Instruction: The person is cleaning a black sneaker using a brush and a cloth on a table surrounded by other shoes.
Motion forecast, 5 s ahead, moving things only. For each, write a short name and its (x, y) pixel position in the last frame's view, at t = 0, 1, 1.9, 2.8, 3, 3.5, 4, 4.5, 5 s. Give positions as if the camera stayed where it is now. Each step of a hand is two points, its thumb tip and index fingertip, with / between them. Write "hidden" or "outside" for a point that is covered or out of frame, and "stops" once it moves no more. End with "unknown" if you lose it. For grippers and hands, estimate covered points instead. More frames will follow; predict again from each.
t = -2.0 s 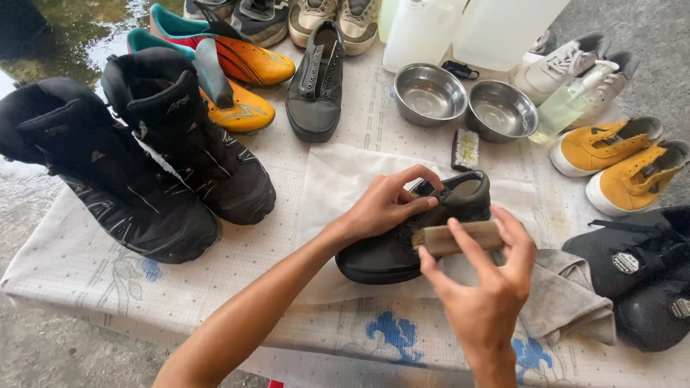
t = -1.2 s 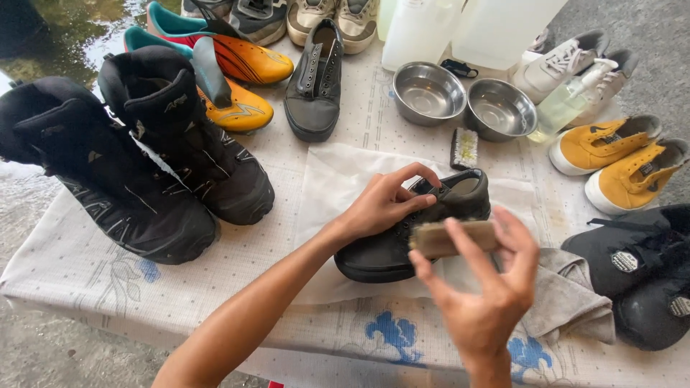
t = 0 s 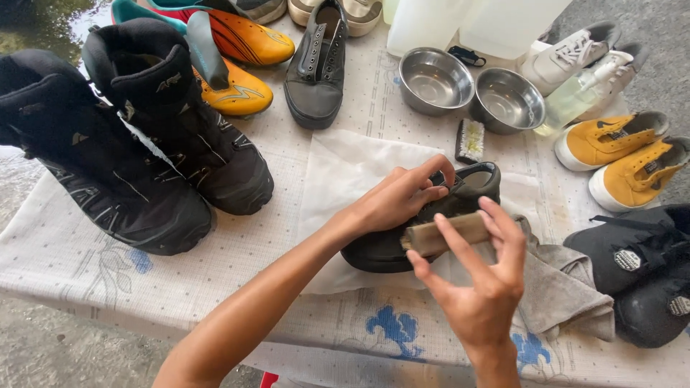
wooden brush with brown bristles: (448, 234) (441, 238) (479, 236) (467, 240) (502, 223) (517, 209) (490, 204) (503, 205) (524, 201)
left hand: (445, 190)/(445, 187) (452, 195)/(458, 191) (450, 194)/(457, 191) (448, 190)/(455, 191) (448, 189)/(454, 189) (444, 186)/(456, 182) (438, 179)/(455, 175) (449, 182)/(469, 173) (443, 178)/(465, 168)
right hand: (414, 252)/(437, 222) (409, 258)/(440, 226) (444, 249)/(475, 222) (445, 270)/(473, 235) (471, 235)/(502, 210) (489, 225)/(527, 200) (458, 221)/(494, 197) (474, 221)/(509, 201) (495, 210)/(536, 189)

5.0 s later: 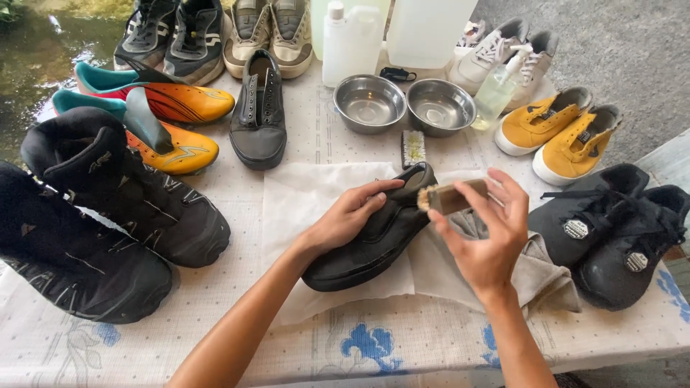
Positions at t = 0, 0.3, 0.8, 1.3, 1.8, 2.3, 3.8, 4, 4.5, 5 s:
black low-top sneaker: (373, 235) (375, 235) (369, 238) (372, 234) (372, 232) (368, 228) (355, 226) (349, 226) stops
wooden brush with brown bristles: (454, 197) (455, 198) (413, 219) (450, 198) (457, 195) (440, 195) (515, 154) (502, 152) (468, 149) (464, 160)
left hand: (382, 192)/(401, 177) (382, 192)/(393, 170) (386, 198)/(394, 218) (381, 193)/(394, 211) (405, 194)/(402, 193) (380, 188)/(378, 179) (357, 184)/(360, 175) (351, 185)/(358, 174) (358, 200)/(364, 190) (356, 194)/(358, 184)
right hand: (432, 210)/(460, 185) (426, 207)/(456, 186) (388, 246)/(408, 211) (423, 203)/(449, 183) (440, 204)/(465, 182) (424, 217)/(443, 187) (560, 154)/(536, 138) (539, 153)/(516, 146) (484, 157)/(493, 151) (485, 203)/(490, 191)

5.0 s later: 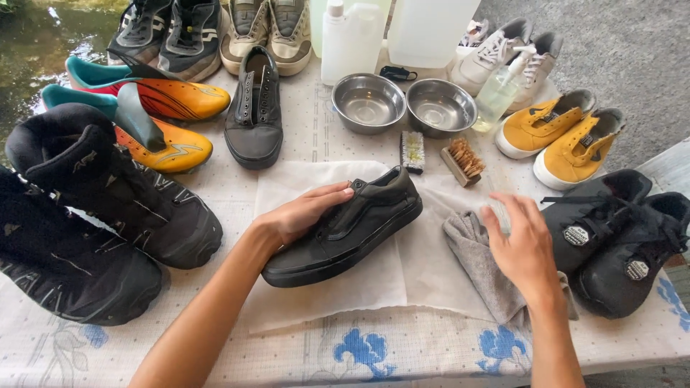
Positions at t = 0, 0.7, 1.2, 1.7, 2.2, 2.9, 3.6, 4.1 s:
grey cleaning cloth: (487, 264) (488, 258) (523, 270) (460, 244) (472, 252) (457, 246) (445, 248) (441, 248)
left hand: (351, 197)/(354, 186) (350, 194)/(359, 187) (350, 194)/(355, 187) (348, 197)/(356, 185) (349, 194)/(356, 185) (353, 187)/(369, 164) (353, 189)/(368, 173) (356, 192)/(371, 173)
right hand: (483, 207)/(489, 194) (472, 281)/(481, 259) (458, 249)/(465, 234) (451, 196)/(457, 199) (413, 209)/(413, 187) (393, 221)/(393, 190) (392, 220)/(382, 200) (401, 216)/(397, 191)

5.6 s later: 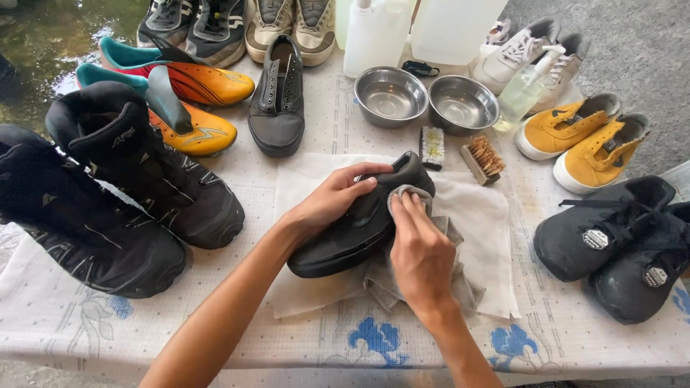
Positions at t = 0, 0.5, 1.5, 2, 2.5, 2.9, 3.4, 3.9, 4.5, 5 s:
grey cleaning cloth: (431, 248) (415, 246) (404, 235) (401, 249) (395, 228) (399, 243) (398, 235) (399, 236) (404, 257) (432, 251)
left hand: (373, 180)/(389, 165) (373, 181)/(389, 166) (370, 177)/(384, 163) (374, 181)/(387, 168) (377, 182)/(392, 172) (382, 188)/(400, 179) stops
right hand: (399, 217)/(392, 198) (426, 214)/(413, 188) (392, 211)/(388, 193) (360, 257)/(351, 238) (350, 255)/(341, 226) (405, 256)/(372, 255) (381, 250)/(351, 240) (364, 253)/(345, 244) (392, 262)/(377, 233) (441, 232)/(421, 215)

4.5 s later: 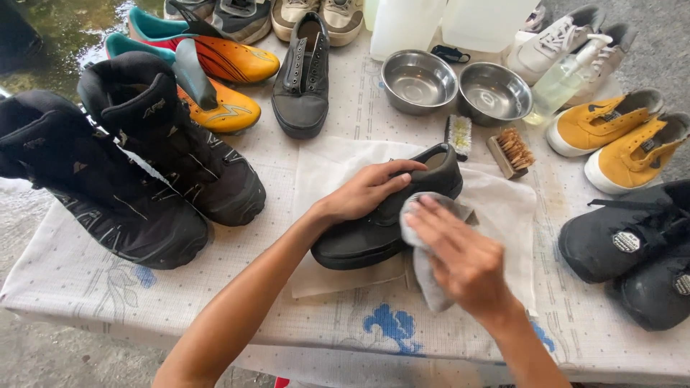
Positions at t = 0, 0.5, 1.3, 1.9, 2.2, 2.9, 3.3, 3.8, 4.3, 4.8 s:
grey cleaning cloth: (429, 246) (456, 242) (440, 233) (444, 225) (430, 225) (440, 242) (439, 252) (438, 249) (446, 240) (445, 241)
right hand: (417, 250)/(401, 220) (467, 223)/(447, 205) (422, 235)/(398, 232) (394, 242)/(384, 219) (403, 244)/(392, 216) (385, 232)/(380, 222) (410, 219)/(401, 214) (413, 230)/(406, 225) (423, 217)/(414, 209) (425, 200)/(424, 192)

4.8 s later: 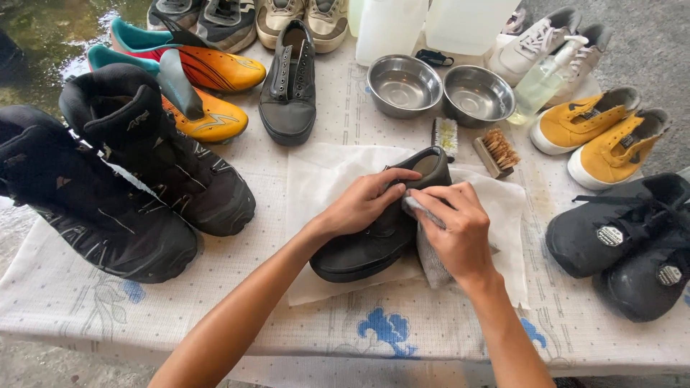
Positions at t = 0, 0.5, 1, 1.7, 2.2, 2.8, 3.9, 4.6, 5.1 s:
grey cleaning cloth: (434, 242) (439, 235) (456, 225) (452, 212) (415, 261) (401, 244) (465, 256) (453, 234) (469, 238)
left hand: (398, 183)/(417, 173) (405, 186)/(419, 170) (406, 187)/(420, 171) (390, 174)/(406, 161) (395, 177)/(413, 167) (391, 172)/(408, 165) (388, 172)/(405, 159) stops
right hand: (414, 203)/(412, 194) (428, 196)/(425, 188) (449, 182)/(447, 178) (439, 197)/(449, 161) (412, 256)/(391, 228) (401, 251)/(384, 212) (434, 241)/(446, 220) (436, 185)/(440, 170) (440, 196)/(429, 168)

